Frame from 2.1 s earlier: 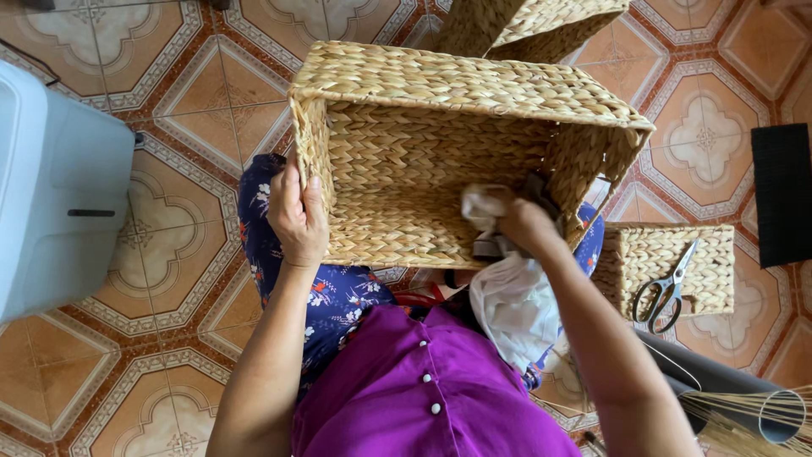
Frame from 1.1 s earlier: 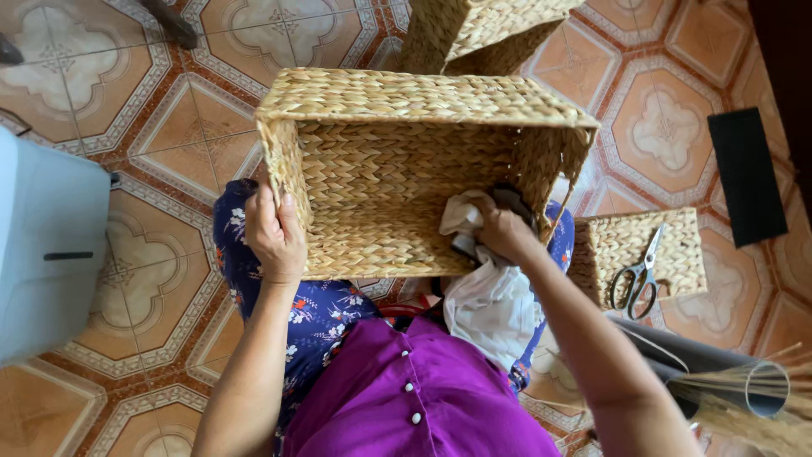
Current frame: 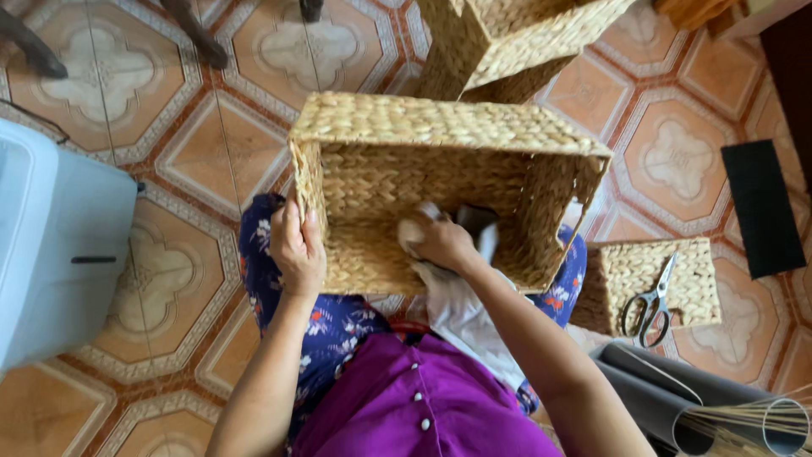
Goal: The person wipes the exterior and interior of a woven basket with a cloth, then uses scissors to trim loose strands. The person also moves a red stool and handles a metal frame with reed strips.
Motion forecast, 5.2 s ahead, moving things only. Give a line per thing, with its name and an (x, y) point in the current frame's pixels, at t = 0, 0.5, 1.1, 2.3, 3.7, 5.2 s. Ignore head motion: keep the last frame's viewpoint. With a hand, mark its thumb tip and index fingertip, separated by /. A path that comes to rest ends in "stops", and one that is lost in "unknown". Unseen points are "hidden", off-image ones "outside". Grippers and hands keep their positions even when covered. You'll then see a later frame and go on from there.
white and grey cloth: (457, 273) (476, 281) (417, 276) (491, 265) stops
grey-handled scissors: (655, 301) (655, 301) (655, 301) (657, 303) (399, 220) (359, 193)
left hand: (312, 213)/(297, 190) (310, 212)/(294, 186) (312, 210)/(296, 185) (317, 206)/(312, 187) (339, 181)/(331, 175) (335, 166)/(346, 165)
right hand: (410, 248)/(424, 230) (456, 248)/(447, 216) (347, 273)/(347, 233) (664, 309)/(682, 305) (403, 225)/(393, 213) (348, 167)/(358, 190)

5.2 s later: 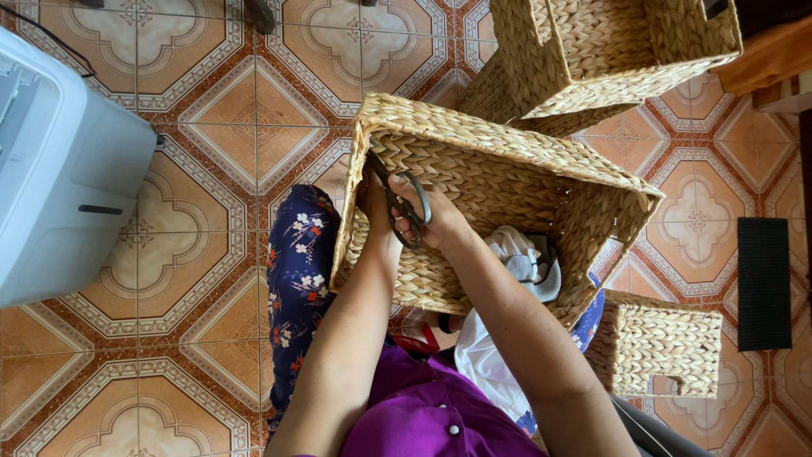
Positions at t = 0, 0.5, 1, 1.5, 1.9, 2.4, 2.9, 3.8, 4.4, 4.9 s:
large rectangular woven basket: (482, 209) (485, 207) (492, 239) (488, 219) (489, 223) (585, 229) (608, 202) hidden hidden (497, 150)
white and grey cloth: (514, 286) (514, 286) (514, 286) (514, 286) (514, 286) (489, 303) (516, 297) (410, 267) (412, 266) (455, 255)
grey-handled scissors: (398, 203) (410, 211) (691, 335) (675, 369) (664, 359) (677, 378) stops
left hand: (370, 164)/(381, 165) (376, 170)/(386, 175) (320, 214)/(297, 192) (358, 229)/(357, 196) (358, 227)/(358, 197) (443, 201)/(460, 163) (669, 121)/(745, 141) unknown
right hand: (393, 175)/(397, 199) (404, 200)/(404, 217) (676, 339)/(698, 332) (655, 369)/(685, 377) (644, 358)/(686, 365) (490, 287)/(522, 242) (552, 295)/(559, 257) (411, 258)/(407, 235) (410, 251)/(399, 224) (471, 246)/(468, 222)

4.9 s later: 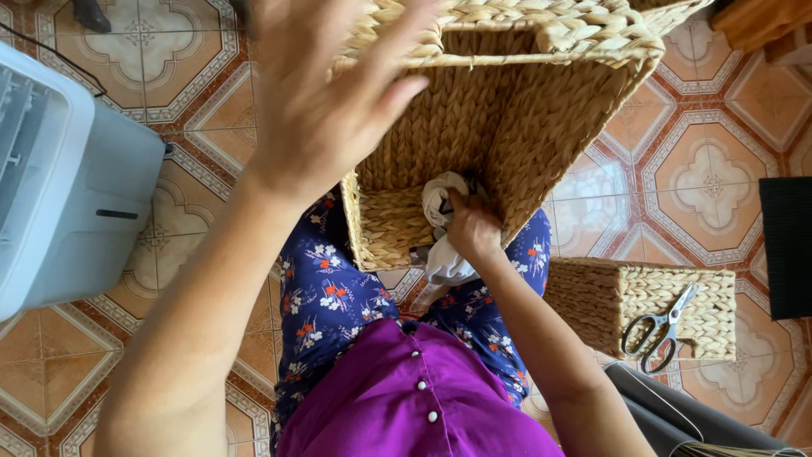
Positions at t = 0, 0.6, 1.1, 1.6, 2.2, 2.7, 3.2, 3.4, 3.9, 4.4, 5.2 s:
large rectangular woven basket: (476, 121) (457, 116) (462, 120) (477, 103) (440, 175) (437, 189) (433, 177) (435, 179) (437, 180) (440, 182) (443, 181)
white and grey cloth: (447, 231) (424, 235) (404, 229) (448, 220) (564, 272) (411, 255) (488, 259) (453, 249) (463, 249) (377, 236) (432, 214)
left hand: (398, 86)/(403, 17) (356, 148)/(331, 107) (359, 145)/(337, 100) (365, 184)/(349, 150) (393, 118)/(462, 127) (389, 133)/(443, 142) (394, 126)/(444, 137) (396, 127)/(448, 137) (390, 126)/(443, 134) (392, 124)/(449, 131) (419, 141)/(446, 126)
right hand: (458, 218)/(453, 195) (434, 210)/(445, 208) (399, 223)/(391, 203) (454, 218)/(457, 186) (592, 283)/(592, 246) (367, 253)/(354, 217) (493, 228)/(493, 210) (439, 230)/(448, 228) (477, 231)/(481, 225) (385, 242)/(367, 220) (373, 185)/(372, 158)

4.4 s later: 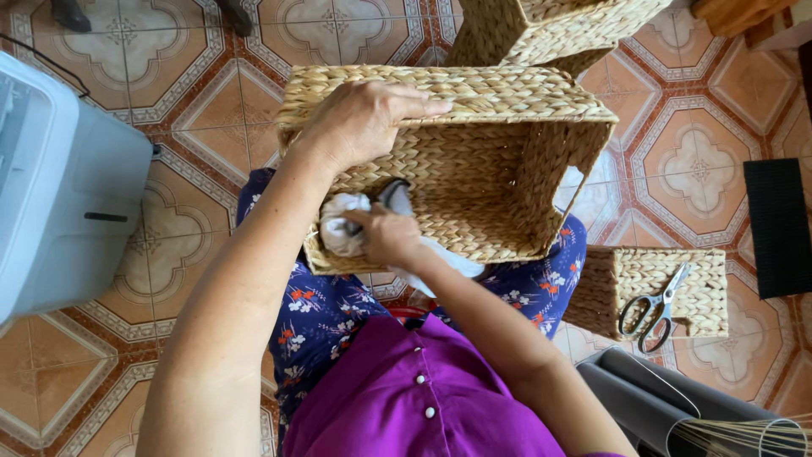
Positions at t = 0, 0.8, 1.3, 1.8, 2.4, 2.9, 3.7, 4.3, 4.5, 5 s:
white and grey cloth: (374, 228) (429, 203) (464, 209) (424, 220) (459, 217) (418, 204) (414, 222) (443, 216) (399, 217) (461, 222)
left hand: (389, 110)/(446, 115) (416, 126)/(443, 110) (421, 126)/(448, 106) (423, 126)/(450, 109) (422, 127)/(448, 111) (416, 127)/(449, 104) (422, 129)/(449, 112) (424, 131)/(448, 113) (421, 132)/(446, 114) (367, 141)/(348, 90)
right hand: (383, 233)/(364, 212) (370, 175)/(368, 148) (489, 154)/(514, 125) (356, 179)/(348, 163) (477, 186)/(497, 159) (444, 152)/(456, 127) (360, 180)/(361, 167) (462, 187)/(476, 158) (376, 209)/(359, 189) (495, 202)/(484, 182)

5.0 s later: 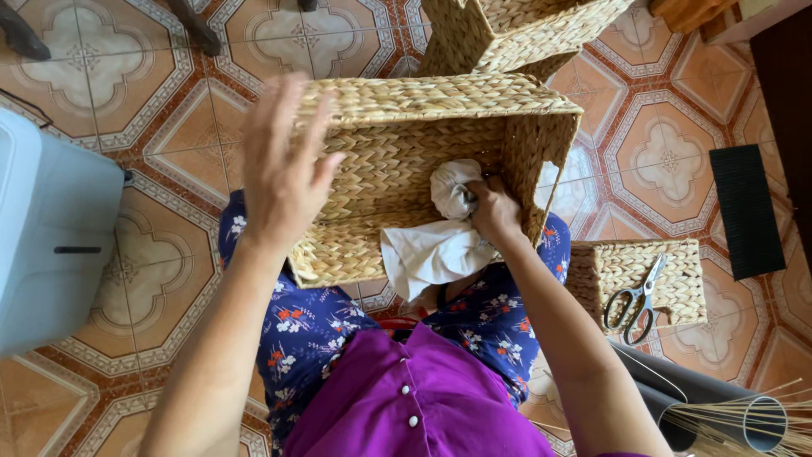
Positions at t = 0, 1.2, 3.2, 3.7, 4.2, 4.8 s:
large rectangular woven basket: (419, 175) (465, 135) hidden (399, 126) (404, 144) (438, 175)
white and grey cloth: (444, 228) (446, 237) (677, 220) (534, 204) (534, 204) hidden
grey-handled scissors: (639, 297) (639, 297) (639, 297) (639, 297) (636, 294) (454, 270)
left hand: (343, 157)/(320, 109) (386, 81)/(437, 68) unknown
right hand: (476, 206)/(463, 187) (443, 252)/(454, 226) (663, 231)/(685, 228) (609, 234)/(615, 221) (619, 308)/(638, 305) (455, 297)/(465, 255)

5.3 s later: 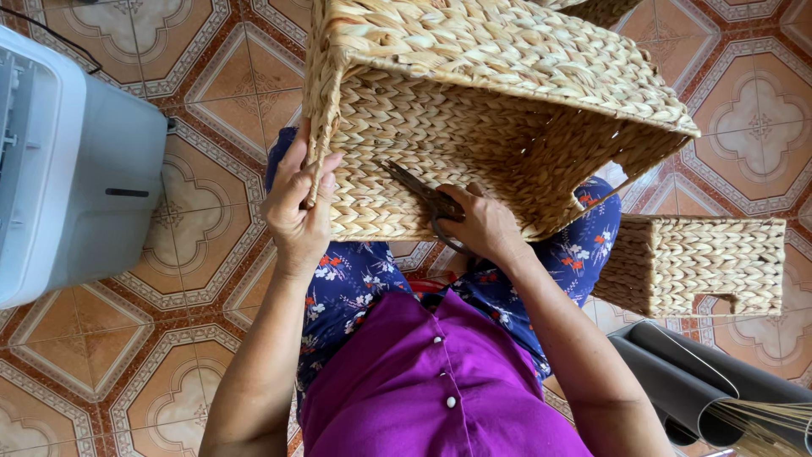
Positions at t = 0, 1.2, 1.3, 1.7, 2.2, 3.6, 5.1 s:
large rectangular woven basket: (482, 127) (491, 116) (484, 111) (467, 106) (530, 97) (728, 89) (725, 98)
grey-handled scissors: (431, 203) (448, 192) (466, 206) (662, 280) (729, 241) (728, 285) (758, 127)
left hand: (333, 171)/(338, 160) (331, 164)/(339, 155) (331, 162)/(334, 147) (311, 134)/(303, 100) (387, 57)/(391, 12) (698, 126)/(705, 110) (536, 179)/(553, 142)
right hand: (439, 225)/(440, 185) (443, 218)/(453, 186) (456, 226)/(468, 192) (602, 268)/(640, 236) (628, 245)/(658, 217) (672, 291)/(695, 292) (713, 140)/(719, 156)

